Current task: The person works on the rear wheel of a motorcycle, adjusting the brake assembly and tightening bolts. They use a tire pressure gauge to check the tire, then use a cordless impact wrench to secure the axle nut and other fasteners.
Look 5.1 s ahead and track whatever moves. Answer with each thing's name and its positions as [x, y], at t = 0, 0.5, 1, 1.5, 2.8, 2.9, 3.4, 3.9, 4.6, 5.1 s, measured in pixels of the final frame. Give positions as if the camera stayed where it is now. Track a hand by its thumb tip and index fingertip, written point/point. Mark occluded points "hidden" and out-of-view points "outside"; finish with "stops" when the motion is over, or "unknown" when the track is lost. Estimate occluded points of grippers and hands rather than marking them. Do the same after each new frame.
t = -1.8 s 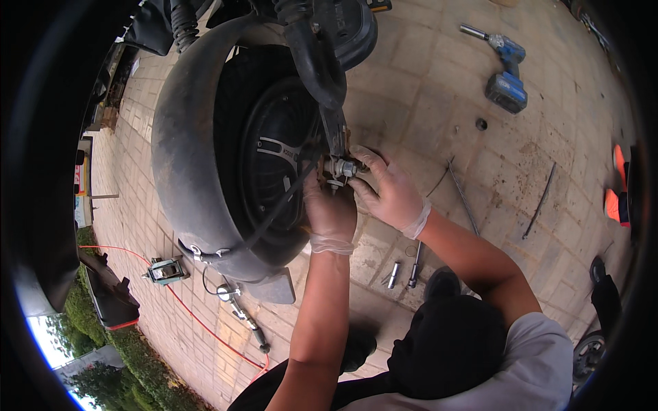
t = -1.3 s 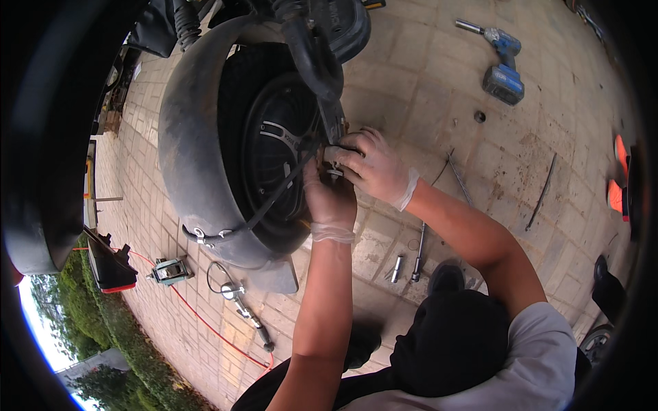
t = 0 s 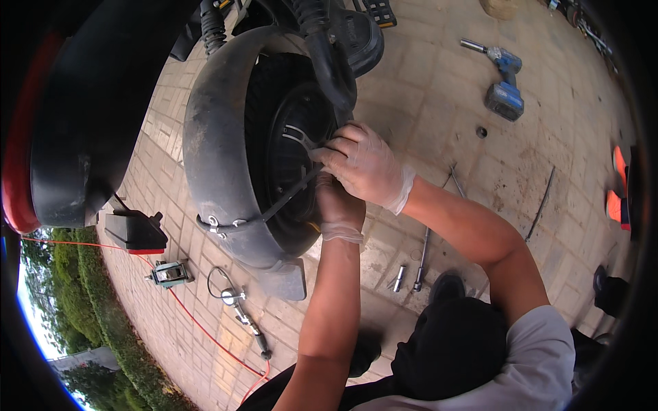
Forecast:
left hand: [325, 162]/[332, 145] [320, 163]/[329, 143] [319, 157]/[332, 141] [312, 159]/[332, 143] [305, 165]/[325, 148] [307, 163]/[326, 145] [305, 160]/[328, 142] [312, 156]/[332, 141] [313, 158]/[333, 141] [313, 151]/[335, 138]
right hand: [327, 166]/[318, 153] [322, 161]/[310, 147] [330, 158]/[313, 145] [357, 176]/[360, 153] [355, 184]/[354, 187] [358, 186]/[354, 177] [352, 181]/[349, 175] [362, 183]/[360, 148] [358, 173]/[360, 152] [359, 166]/[360, 149]

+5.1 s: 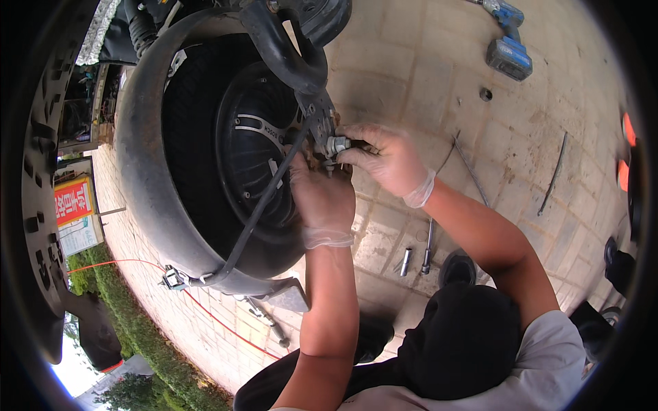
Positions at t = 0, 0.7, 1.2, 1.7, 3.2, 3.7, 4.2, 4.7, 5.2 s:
black motorcycle wheel: [252, 149] [252, 149] [252, 149] [252, 149] [252, 149] [252, 149] [252, 149] [252, 149] [278, 161]
silver axle nut: [338, 145] [333, 144] [337, 143] [338, 138] [350, 113] [347, 106] [330, 125] [338, 122] [338, 122]
left hand: [286, 147]/[311, 124] [281, 154]/[301, 130] [332, 257]/[345, 244] [271, 233]/[285, 220] [377, 205]/[382, 191] [351, 122]/[352, 109] [329, 137]/[332, 116] [356, 208]/[360, 180] [287, 243]/[279, 204]
right hand: [343, 157]/[343, 135] [332, 159]/[337, 137] [339, 151]/[341, 129] [344, 142]/[344, 120] [358, 110]/[356, 102] [345, 87]/[364, 108] [333, 101]/[353, 117] [422, 129]/[430, 140] [409, 197]/[404, 201]

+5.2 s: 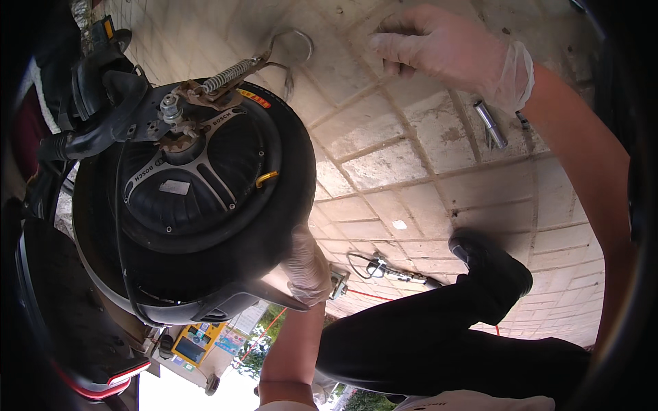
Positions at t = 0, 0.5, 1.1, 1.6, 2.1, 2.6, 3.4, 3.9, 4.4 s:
tire pressure gauge with hose: [377, 268] [377, 268] [377, 268] [377, 268] [377, 268] [377, 268] [377, 268] [376, 267] [346, 312]
black motorcycle wheel: [195, 180] [198, 170] [151, 209] [194, 150] [191, 154] [141, 232] [172, 273] [189, 292] [189, 292]
left hand: [293, 231]/[273, 193] [304, 229]/[271, 200] [297, 246]/[305, 229] [334, 212]/[332, 184] [308, 201]/[298, 175] [296, 173]/[265, 182] [399, 276]/[402, 273] [397, 255]/[389, 273] [384, 251]/[380, 246]
right hand: [363, 45]/[382, 55] [363, 105]/[361, 111] [297, 162]/[290, 143] [328, 118]/[336, 118] [279, 40]/[287, 24] [214, 100]/[204, 87] [306, 117]/[302, 102] [405, 163]/[405, 151] [390, 244]/[354, 222]

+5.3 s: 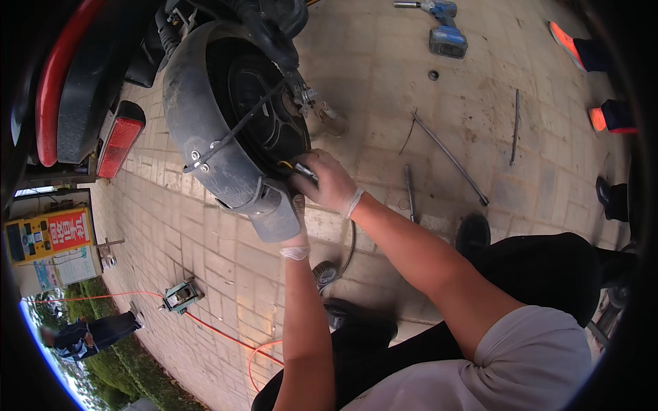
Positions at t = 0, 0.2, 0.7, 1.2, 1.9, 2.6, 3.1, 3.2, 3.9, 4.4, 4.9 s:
tire pressure gauge with hose: [325, 273] [323, 271] [322, 268] [317, 274] [333, 285] [330, 289] [333, 292] [332, 294] [336, 282] [327, 280] [325, 279]
left hand: [301, 199]/[280, 188] [293, 199]/[271, 190] [287, 199]/[275, 193] [313, 290]/[292, 275] [328, 296]/[319, 300] [329, 305]/[322, 300] [330, 307]/[326, 302] [329, 310]/[325, 302] [335, 306]/[328, 299] [323, 299]/[321, 294] [319, 297]/[317, 294]
right hand: [295, 179]/[300, 160] [295, 179]/[297, 165] [289, 156]/[290, 161] [277, 152]/[287, 156] [322, 286]/[330, 272] [327, 293]/[333, 278] [329, 294]/[333, 282] [330, 297]/[335, 283] [350, 286]/[328, 279] [326, 283]/[322, 270] [332, 274]/[336, 261]

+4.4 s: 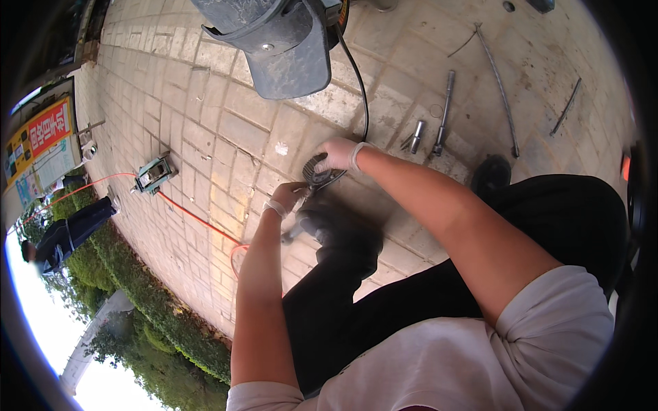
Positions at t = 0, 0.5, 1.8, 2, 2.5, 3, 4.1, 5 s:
tire pressure gauge with hose: [319, 171] [318, 168] [316, 156] [318, 156] [316, 149] [317, 130] [303, 131] [286, 126]
left hand: [309, 191]/[307, 185] [305, 188]/[303, 185] [314, 183]/[303, 180] [316, 182]/[303, 177] [313, 175]/[299, 173] [312, 158]/[289, 153] [306, 154]/[291, 152] [296, 147]/[278, 143]
right hand: [318, 174]/[316, 158] [327, 165]/[335, 150] [313, 164]/[325, 147] [306, 157]/[319, 133] [316, 143]/[315, 133] [315, 124]/[313, 112] [351, 43]/[342, 58] [377, 13]/[366, 31]

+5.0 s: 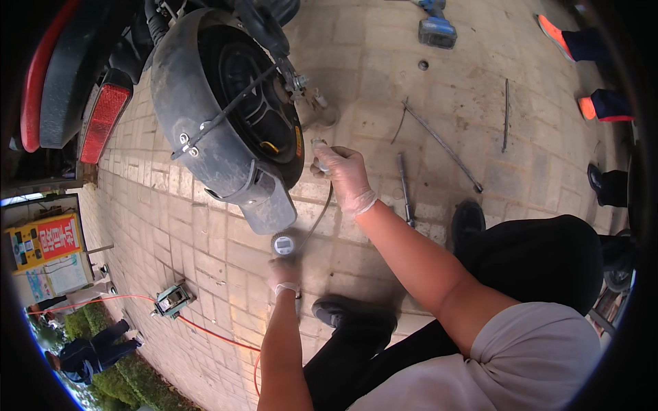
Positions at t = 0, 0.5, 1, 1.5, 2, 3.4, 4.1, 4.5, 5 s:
tire pressure gauge with hose: [284, 246] [228, 312] stops
black motorcycle wheel: [257, 103] [257, 103] [257, 103] [257, 103] [266, 95] [284, 108] [266, 103] [246, 154] hidden
silver axle nut: [300, 82] [300, 82] [303, 82] [304, 78] [307, 75] [314, 74] [314, 74] hidden hidden
left hand: [297, 261]/[280, 261] [217, 285]/[216, 284] [236, 238]/[246, 221] [250, 231]/[261, 212] [252, 177]/[258, 156] [259, 174]/[265, 151] [270, 166]/[262, 152] [269, 168]/[281, 144] [253, 191]/[266, 172]
right hand: [319, 142]/[317, 158] [355, 146]/[367, 148] [317, 83]/[313, 78] [312, 80]/[310, 74] [310, 81]/[314, 73] [299, 45]/[291, 52] [296, 44]/[285, 48] [301, 44]/[296, 50] [306, 35]/[301, 43]

